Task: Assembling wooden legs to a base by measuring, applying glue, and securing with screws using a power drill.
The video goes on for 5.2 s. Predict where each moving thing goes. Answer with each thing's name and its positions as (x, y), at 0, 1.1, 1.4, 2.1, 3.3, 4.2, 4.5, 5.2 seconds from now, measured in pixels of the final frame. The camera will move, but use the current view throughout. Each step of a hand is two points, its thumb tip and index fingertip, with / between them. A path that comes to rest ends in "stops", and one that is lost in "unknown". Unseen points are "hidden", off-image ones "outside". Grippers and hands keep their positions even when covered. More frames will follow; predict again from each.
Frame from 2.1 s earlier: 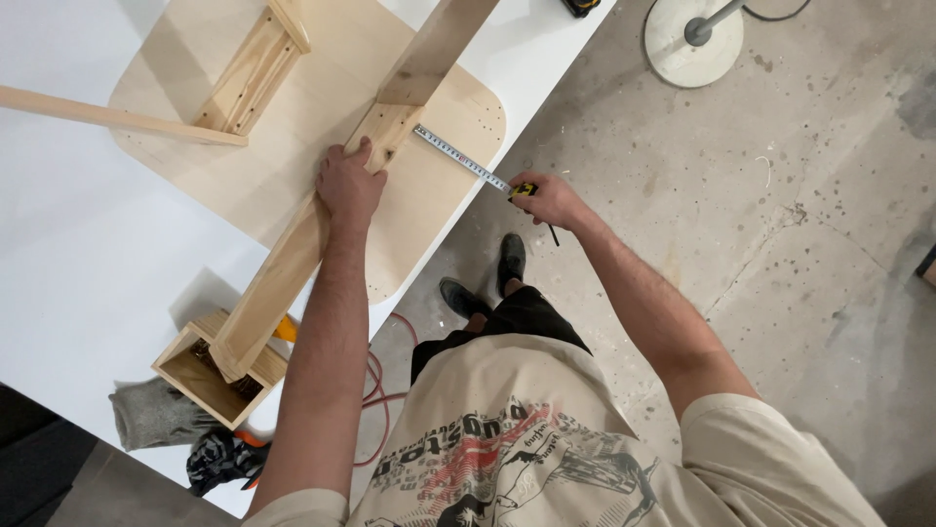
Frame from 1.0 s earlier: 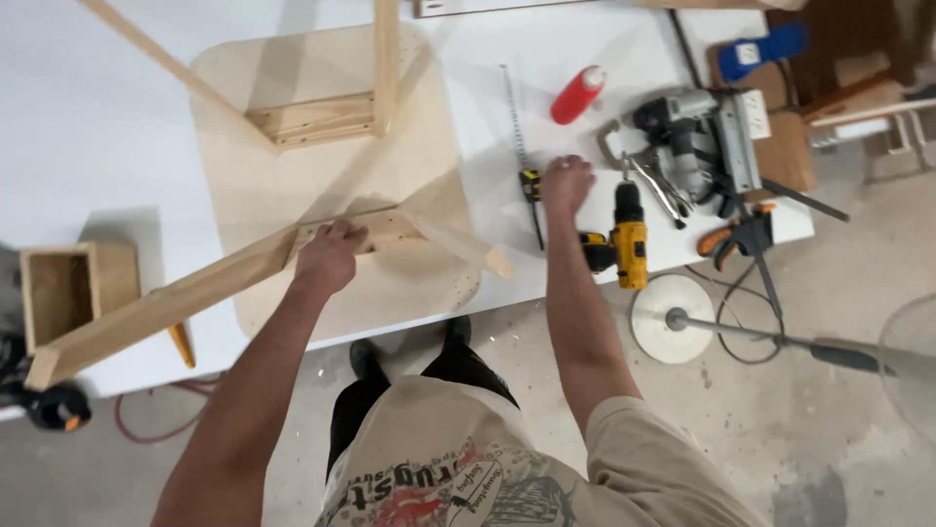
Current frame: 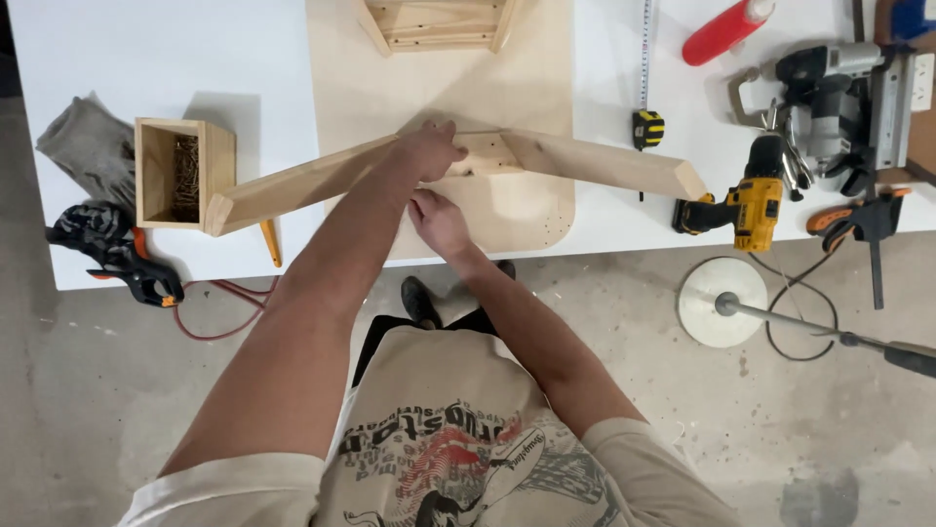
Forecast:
short red pencil: hidden (521, 179) (573, 189) (423, 116) (516, 67) (519, 136) (533, 148) (603, 164)
left hand: (446, 158)/(464, 154) (444, 166)/(460, 156) (459, 187)/(463, 153) (471, 194)/(473, 152) (474, 193)/(471, 150) (471, 193)/(469, 152) (471, 194)/(469, 153) (467, 187)/(467, 155)
right hand: (408, 198)/(411, 198) (528, 185)/(527, 183) (570, 189)/(568, 192) (430, 111)/(420, 116) (517, 67)/(511, 64) (523, 134)/(514, 132) (539, 146)/(529, 147) (603, 175)/(609, 165)

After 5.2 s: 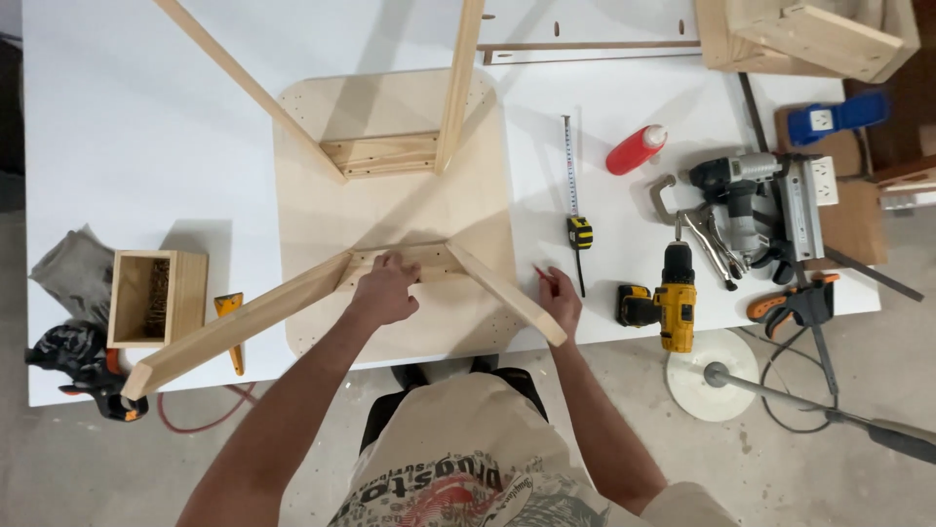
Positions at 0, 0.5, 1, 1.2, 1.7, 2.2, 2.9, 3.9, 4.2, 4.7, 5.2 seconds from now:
short red pencil: (543, 272) (552, 275) (561, 277) stops
wooden leg pair with crosspiece: (401, 265) (392, 268) (402, 271) (397, 281) (310, 333) outside outside outside outside outside outside
red glue bottle: (635, 151) (635, 151) (635, 151) (635, 151) (635, 151) (657, 130) (436, 411) outside outside outside outside
left hand: (414, 303)/(416, 271) (400, 299)/(411, 273) (406, 302)/(409, 265) (414, 302)/(421, 259) (317, 338)/(301, 290) outside/(192, 477) outside outside outside outside outside
right hand: (544, 283)/(550, 272) (504, 294)/(527, 256) (453, 278)/(471, 272) (455, 269)/(470, 252) (619, 167)/(679, 169) (627, 132)/(653, 126) (403, 432)/(425, 370) outside outside outside/(261, 521) outside

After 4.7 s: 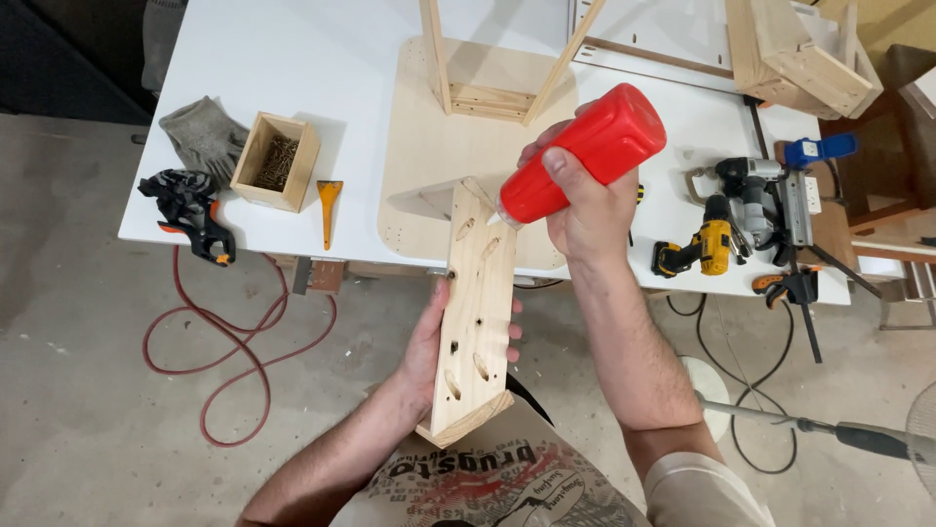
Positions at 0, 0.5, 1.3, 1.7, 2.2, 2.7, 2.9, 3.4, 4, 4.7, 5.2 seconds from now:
wooden leg pair with crosspiece: (475, 310) (476, 310) (469, 297) (463, 274) (457, 242) (456, 251) (455, 251) (464, 254) (465, 255) (474, 264) (476, 272)
red glue bottle: (582, 157) (580, 152) (590, 141) (605, 191) (531, 295) (546, 283) (562, 276) (586, 264) (568, 244) (586, 196) (571, 181)
left hand: (440, 287)/(511, 304) (441, 283)/(517, 306) (437, 266)/(503, 280) (428, 240)/(494, 251) (417, 212)/(497, 233) (413, 214)/(496, 239) (412, 214)/(494, 239) (428, 217)/(504, 241) (433, 214)/(502, 230) (443, 224)/(503, 243) (446, 229)/(509, 251)
right hand: (537, 161)/(585, 114) (539, 158)/(585, 107) (556, 133)/(598, 105) (584, 202)/(623, 143) (501, 333)/(519, 256) (513, 304)/(532, 243) (530, 292)/(553, 233) (561, 291)/(586, 216) (539, 259)/(566, 195) (556, 195)/(592, 153) (535, 180)/(573, 142)

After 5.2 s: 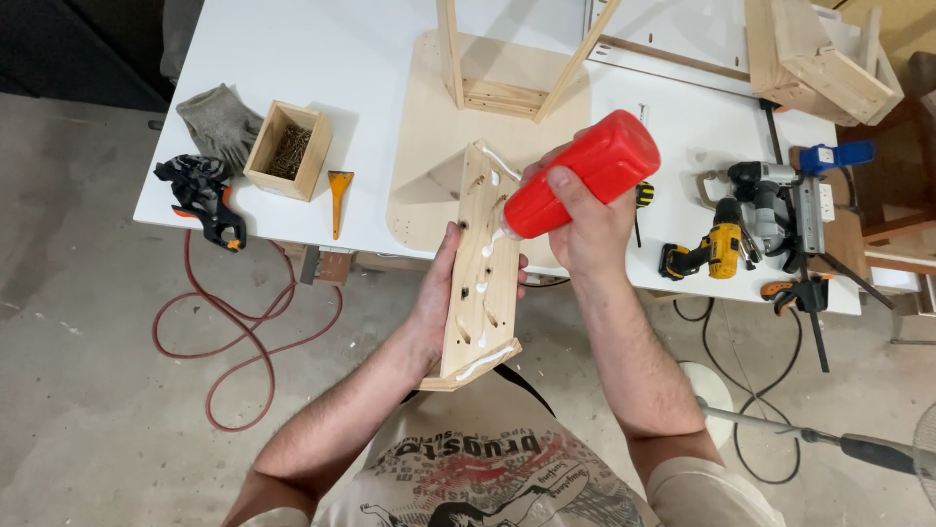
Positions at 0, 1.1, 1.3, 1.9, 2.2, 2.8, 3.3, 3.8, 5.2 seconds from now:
wooden leg pair with crosspiece: (483, 265) (485, 268) (489, 271) (482, 265) (480, 267) (452, 259) (448, 173) (500, 128) (502, 173)
red glue bottle: (581, 176) (598, 175) (568, 178) (574, 209) (588, 207) (606, 215) (673, 153) (676, 140) (681, 139)
left hand: (455, 221)/(516, 245) (453, 225)/(518, 248) (456, 226)/(521, 251) (454, 220)/(513, 247) (451, 223)/(510, 251) (416, 219)/(479, 236) (436, 152)/(449, 163) (491, 124)/(505, 121) (506, 197)/(521, 172)
right hand: (544, 174)/(584, 137) (569, 170)/(608, 139) (536, 173)/(570, 138) (549, 208)/(577, 171) (565, 203)/(590, 170) (632, 207)/(607, 203) (686, 145)/(676, 140) (700, 155)/(667, 146) (553, 190)/(556, 192)

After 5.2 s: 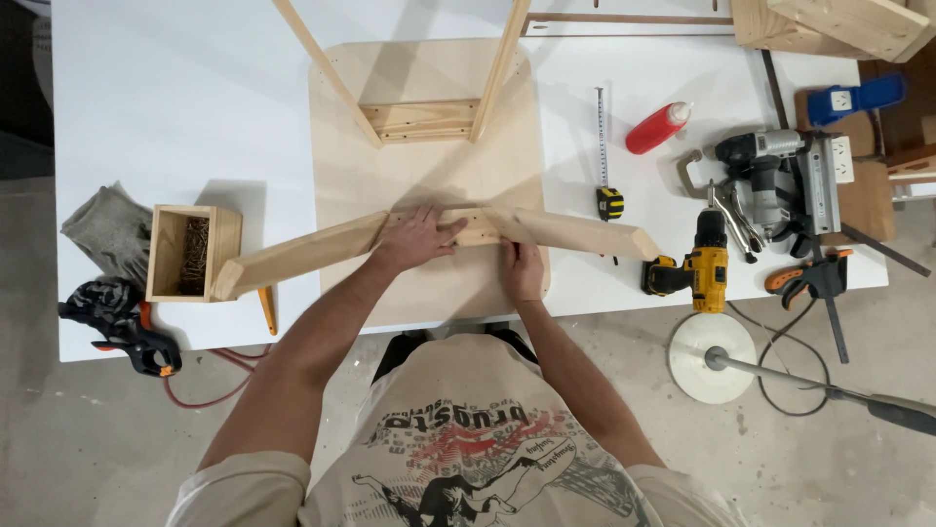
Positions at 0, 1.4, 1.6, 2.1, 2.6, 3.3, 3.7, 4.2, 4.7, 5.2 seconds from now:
left hand: (454, 253)/(465, 221) (441, 242)/(470, 216) (439, 245)/(468, 218) (436, 249)/(462, 224) (435, 251)/(455, 227) (433, 251)/(457, 223) (435, 251)/(458, 223) (438, 245)/(464, 218) (438, 246)/(464, 219) (438, 256)/(451, 226)

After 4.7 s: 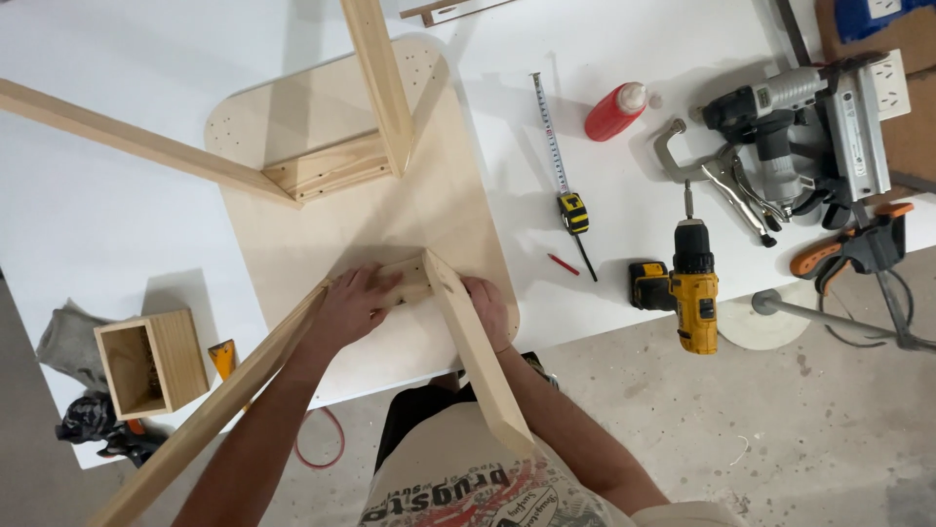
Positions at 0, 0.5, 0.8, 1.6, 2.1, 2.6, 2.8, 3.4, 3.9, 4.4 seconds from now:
wooden leg pair with crosspiece: (382, 285) (382, 293) (374, 295) (371, 296) (374, 292) (372, 293) (373, 293) (374, 293) (363, 302) (367, 296)
left hand: (384, 308)/(403, 275) (386, 318)/(394, 281) (344, 361)/(339, 356) (329, 320)/(300, 311) (330, 314)/(308, 323) (323, 315)/(304, 321) (323, 314)/(303, 321) (324, 309)/(302, 314) (307, 335)/(311, 344) (314, 328)/(321, 345)
right hand: (459, 296)/(460, 286) (449, 298)/(460, 289) (447, 299)/(461, 298) (424, 296)/(445, 300) (427, 290)/(456, 282) (426, 292)/(456, 277) (424, 291)/(456, 274) (422, 291)/(454, 273) (424, 304)/(449, 294) (433, 298)/(450, 297)

